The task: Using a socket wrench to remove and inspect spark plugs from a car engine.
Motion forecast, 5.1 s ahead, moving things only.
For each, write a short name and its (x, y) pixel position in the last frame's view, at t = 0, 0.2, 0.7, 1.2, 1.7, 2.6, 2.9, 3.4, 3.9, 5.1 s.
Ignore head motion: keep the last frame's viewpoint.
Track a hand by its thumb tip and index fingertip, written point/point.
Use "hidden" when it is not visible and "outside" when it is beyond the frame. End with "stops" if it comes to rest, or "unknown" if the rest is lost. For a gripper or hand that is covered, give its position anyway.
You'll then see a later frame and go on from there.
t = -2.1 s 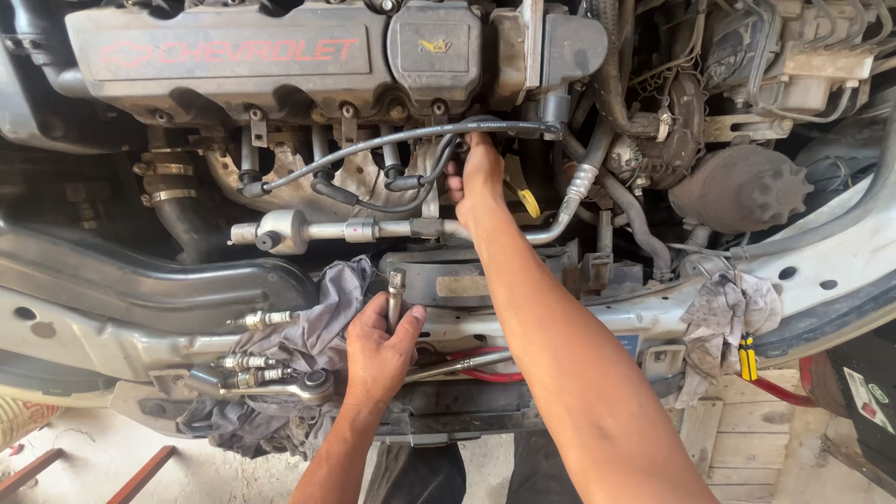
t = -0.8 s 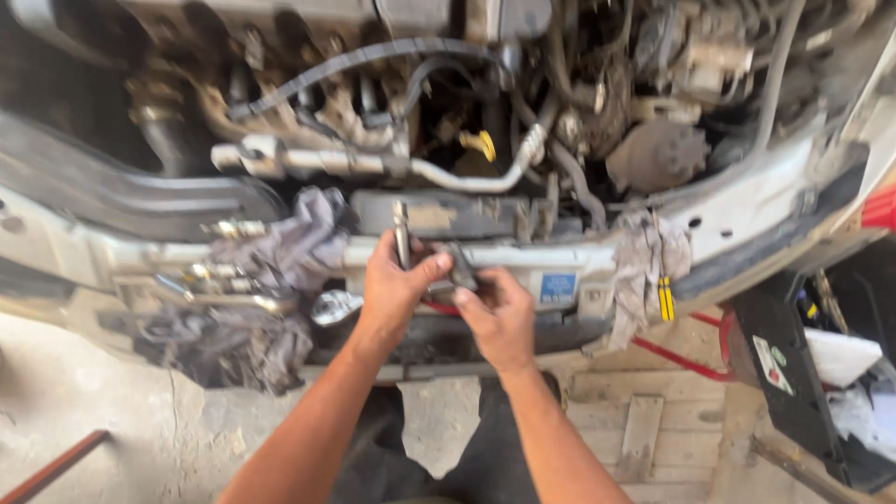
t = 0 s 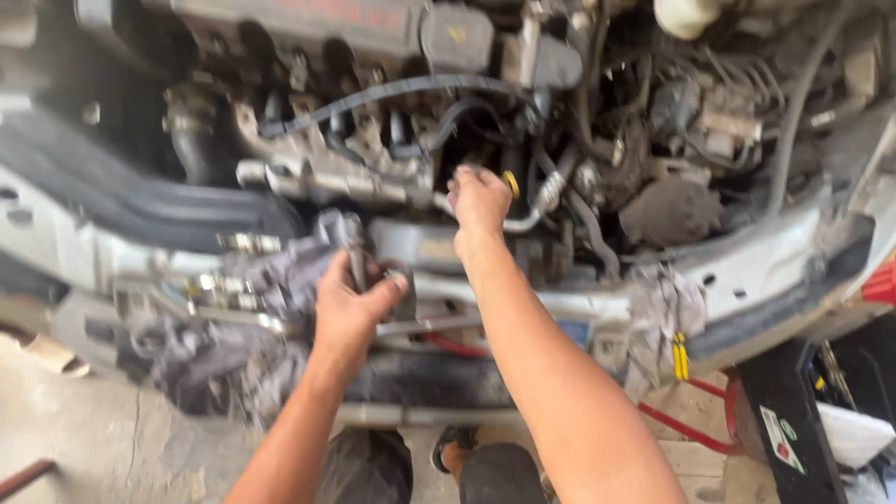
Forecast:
steel socket extension bar: (357, 255) (362, 243) (349, 241) (348, 242) (344, 243) (375, 214) (399, 220) (411, 243) stops
deep spark plug socket: (396, 286) (391, 263) (381, 258) (380, 259) (378, 260) (467, 185) (465, 149) (468, 154) hidden hidden
left hand: (403, 280)/(378, 272) (401, 275)/(376, 261) (381, 265)/(374, 250) (380, 268)/(363, 258) (379, 269)/(356, 257) (391, 220)/(364, 233) (401, 231)/(389, 222) (416, 258)/(390, 252) (413, 252)/(388, 255) (413, 262)/(387, 258)
right hand: (456, 169)/(459, 165) (463, 140)/(466, 145) (455, 136)/(460, 141) (470, 172)/(473, 174) (483, 149)/(486, 145) (465, 196)/(471, 193) (461, 159)/(472, 164) (454, 152)/(462, 158) (459, 148)/(458, 147) (461, 136)/(454, 151)

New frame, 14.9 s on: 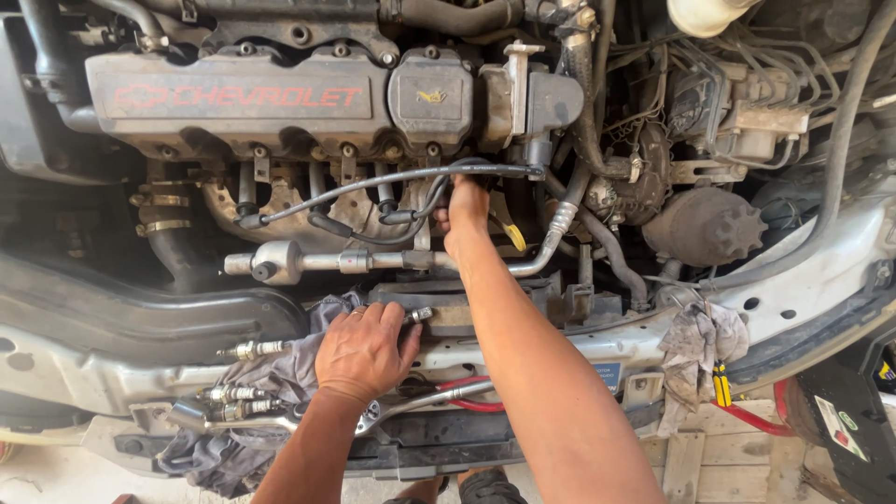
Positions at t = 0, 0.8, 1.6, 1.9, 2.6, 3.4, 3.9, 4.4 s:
deep spark plug socket: hidden (524, 380) (579, 416) (539, 480) (519, 497) (450, 295) (459, 197) hidden
right hand: (459, 179)/(443, 191) (541, 402)/(544, 374) (613, 436)/(581, 397) (537, 462)/(529, 452) (525, 479)/(517, 473) (462, 256)/(440, 274) (447, 209)/(460, 223) (444, 193)/(460, 188)

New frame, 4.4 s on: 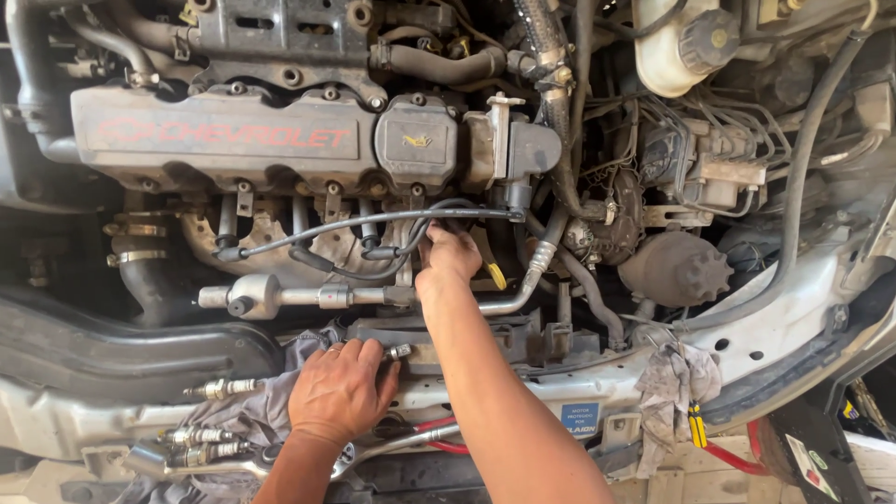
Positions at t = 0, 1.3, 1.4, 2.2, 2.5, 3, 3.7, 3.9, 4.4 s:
deep spark plug socket: hidden hidden hidden hidden hidden hidden (533, 404) (541, 404) (552, 420)
right hand: (429, 231)/(444, 226) (433, 211)/(436, 212) (435, 210)/(434, 211) (436, 209)/(439, 220) (438, 204)/(434, 219) (447, 208)/(433, 236) (542, 425)/(552, 402) (550, 428)/(563, 404) (524, 400)/(533, 401)

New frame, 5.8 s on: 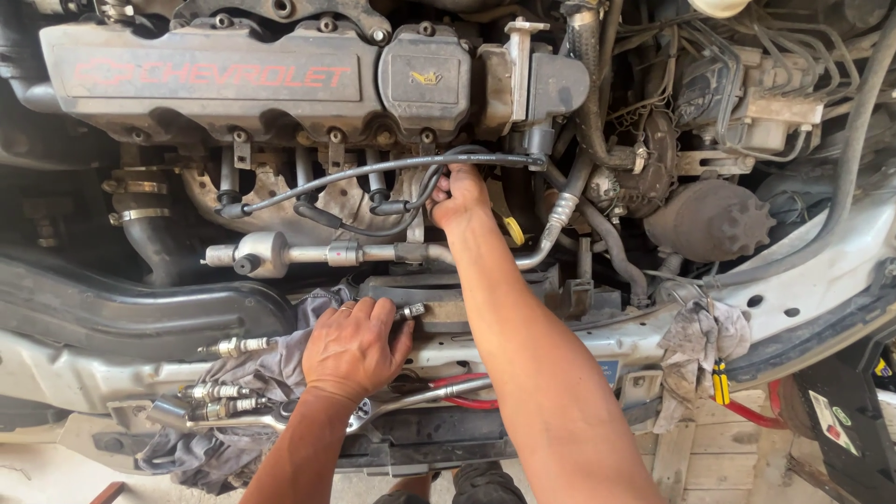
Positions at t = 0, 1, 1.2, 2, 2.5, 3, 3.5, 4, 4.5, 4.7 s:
deep spark plug socket: hidden (491, 263) (594, 423) (513, 320) (448, 184) hidden hidden hidden hidden hidden
right hand: (450, 154)/(447, 167) (492, 281)/(478, 267) (576, 431)/(582, 402) (506, 339)/(511, 315) (445, 192)/(447, 195) (441, 186)/(442, 178) (444, 188)/(440, 174) (444, 180)/(447, 168) stops

